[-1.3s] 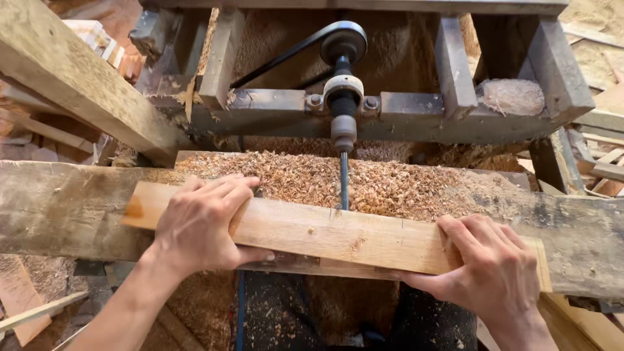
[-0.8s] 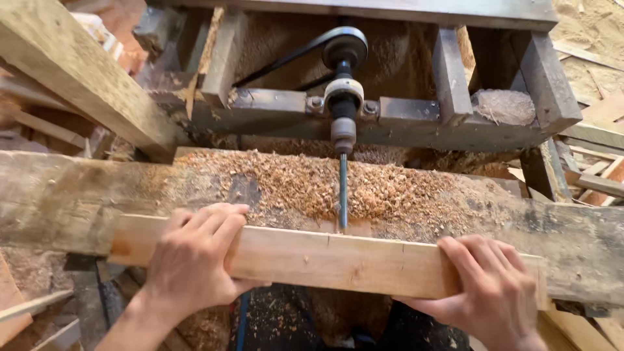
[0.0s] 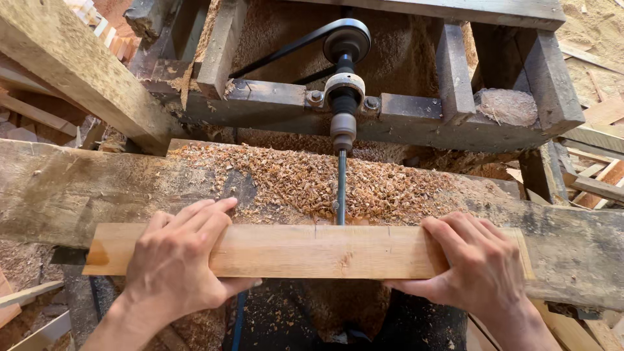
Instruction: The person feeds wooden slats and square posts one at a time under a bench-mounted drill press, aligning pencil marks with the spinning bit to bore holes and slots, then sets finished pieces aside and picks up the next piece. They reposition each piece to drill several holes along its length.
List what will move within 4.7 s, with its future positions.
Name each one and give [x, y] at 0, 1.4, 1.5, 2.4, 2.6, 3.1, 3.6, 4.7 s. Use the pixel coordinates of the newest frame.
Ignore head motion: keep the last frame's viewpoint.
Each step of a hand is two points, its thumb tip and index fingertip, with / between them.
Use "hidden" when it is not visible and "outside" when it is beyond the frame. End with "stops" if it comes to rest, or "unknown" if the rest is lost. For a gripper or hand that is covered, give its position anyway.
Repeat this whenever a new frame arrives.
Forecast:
light wooden post with pencil marks: [310, 252] [317, 244] [318, 243] [316, 234] [314, 238] [309, 276] [302, 259] [299, 243]
left hand: [257, 282]/[226, 226] [255, 271]/[224, 221] [255, 270]/[224, 219] [263, 261]/[233, 199] [264, 254]/[240, 191] [238, 271]/[214, 242] [242, 284]/[218, 221] [250, 270]/[220, 213]
right hand: [396, 285]/[429, 229] [392, 271]/[431, 216] [391, 270]/[428, 213] [385, 278]/[430, 229] [388, 271]/[431, 228] [388, 300]/[434, 274] [383, 291]/[419, 238] [378, 274]/[417, 217]

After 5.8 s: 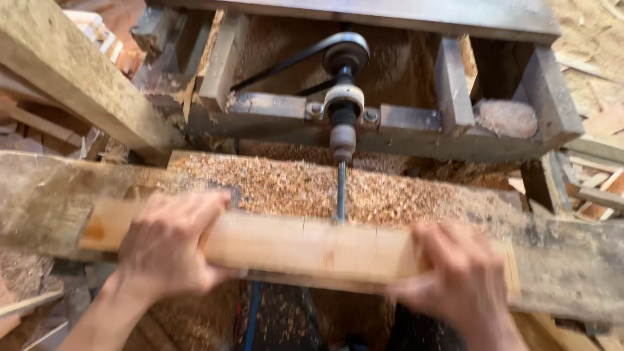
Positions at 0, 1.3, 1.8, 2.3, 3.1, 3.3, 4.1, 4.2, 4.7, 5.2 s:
light wooden post with pencil marks: [300, 249] [283, 263] [282, 259] [283, 256] [285, 241] [281, 266] [271, 270] [270, 266] [258, 259] [262, 274]
left hand: [251, 262]/[221, 206] [229, 289]/[202, 227] [226, 284]/[202, 225] [230, 288]/[199, 230] [232, 262]/[214, 199] [226, 278]/[203, 223] [216, 298]/[193, 238] [217, 295]/[195, 233] [216, 284]/[190, 226] [208, 292]/[203, 233]
right hand: [373, 288]/[418, 240] [366, 300]/[404, 243] [364, 288]/[405, 233] [366, 280]/[404, 222] [370, 283]/[409, 242] [365, 298]/[408, 255] [361, 305]/[396, 245] [360, 303]/[394, 243] [353, 292]/[391, 237] [355, 309]/[397, 264]

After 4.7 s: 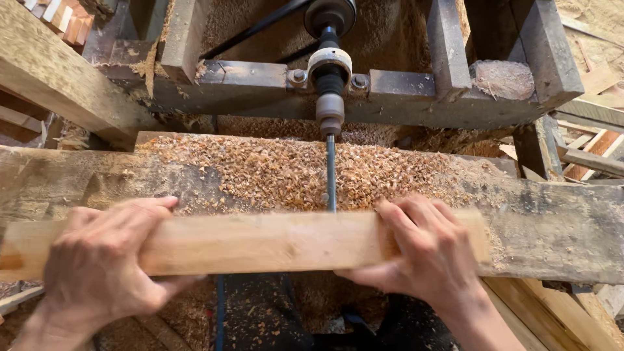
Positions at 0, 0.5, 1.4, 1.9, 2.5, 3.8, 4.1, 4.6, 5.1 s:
light wooden post with pencil marks: [246, 244] [251, 259] [264, 247] [253, 240] [257, 241] [257, 243] [267, 218] [279, 231] [260, 215]
left hand: [203, 272]/[167, 213] [194, 281]/[182, 220] [231, 268]/[194, 216] [225, 268]/[195, 203] [227, 272]/[197, 196] [234, 280]/[189, 210] [229, 251]/[207, 172] [236, 257]/[208, 182] [222, 240]/[206, 166]
right hand: [347, 270]/[385, 211] [351, 287]/[392, 239] [355, 274]/[391, 218] [348, 281]/[387, 222] [347, 279]/[387, 220] [349, 257]/[383, 195] [345, 265]/[391, 219] [349, 265]/[396, 217] [341, 271]/[386, 236]

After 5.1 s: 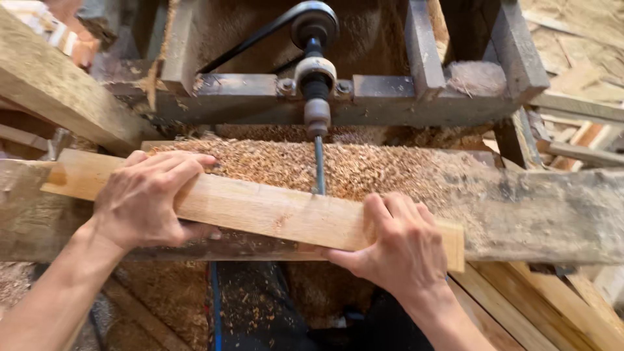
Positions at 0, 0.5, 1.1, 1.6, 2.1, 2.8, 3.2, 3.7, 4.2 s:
light wooden post with pencil marks: [256, 210] [269, 213] [262, 224] [254, 223] [279, 216] [307, 226] [317, 220] [330, 226] [315, 227]
left hand: [222, 235]/[206, 168] [243, 238]/[224, 163] [235, 251]/[204, 189] [229, 255]/[194, 192] [240, 249]/[215, 176] [262, 243]/[242, 169] [268, 239]/[250, 167] [265, 234]/[263, 175] [292, 261]/[246, 199]
right hand: [333, 258]/[373, 223] [343, 254]/[382, 218] [350, 249]/[383, 210] [335, 253]/[369, 205] [354, 261]/[386, 218] [370, 263]/[411, 233] [372, 263]/[418, 225] [389, 268]/[428, 233] [395, 240]/[424, 188]

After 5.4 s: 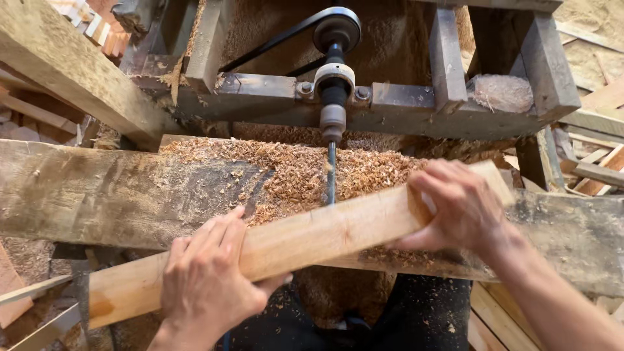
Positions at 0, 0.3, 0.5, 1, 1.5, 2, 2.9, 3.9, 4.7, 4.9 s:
light wooden post with pencil marks: [300, 241] [295, 247] [293, 247] [278, 257] [260, 260] [282, 220] [285, 217] [307, 237] [256, 260] [255, 247]
left hand: [291, 277]/[239, 218] [282, 276]/[237, 216] [280, 279]/[231, 217] [269, 289]/[222, 239] [246, 296]/[205, 245] [245, 245]/[223, 181] [253, 238]/[242, 172] [292, 269]/[248, 204] [253, 280]/[199, 218] [240, 277]/[199, 223]
right hand: [391, 241]/[410, 187] [387, 244]/[405, 187] [381, 236]/[399, 190] [373, 245]/[401, 194] [352, 249]/[375, 193] [353, 264]/[395, 226] [353, 274]/[395, 244] [396, 244]/[428, 194] [352, 248]/[379, 200] [343, 254]/[377, 207]

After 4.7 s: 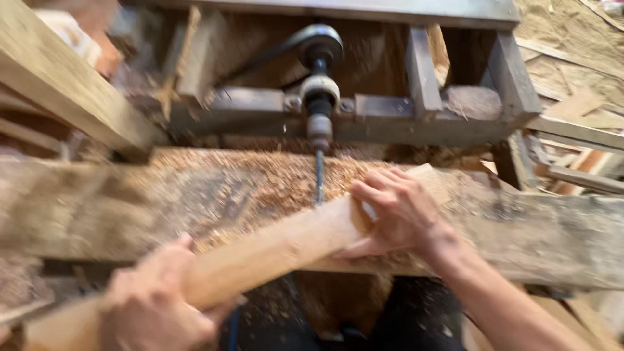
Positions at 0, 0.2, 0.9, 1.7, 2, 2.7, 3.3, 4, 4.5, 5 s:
light wooden post with pencil marks: [249, 263] [247, 252] [323, 232] [240, 246] [292, 232] [292, 229] [274, 230] [289, 248] [281, 259] [281, 262]
left hand: [246, 285]/[192, 224] [233, 283]/[191, 231] [285, 256]/[253, 195] [226, 277]/[189, 218] [255, 262]/[227, 204] [266, 262]/[237, 193] [248, 257]/[220, 190] [248, 278]/[223, 218] [254, 278]/[215, 250] [251, 276]/[216, 242]
right hand: [341, 248]/[365, 201] [333, 255]/[364, 208] [387, 266]/[428, 229] [332, 260]/[362, 205] [362, 262]/[397, 216] [361, 266]/[400, 223] [346, 263]/[383, 219] [372, 275]/[409, 231] [368, 278]/[400, 269] [373, 278]/[403, 276]

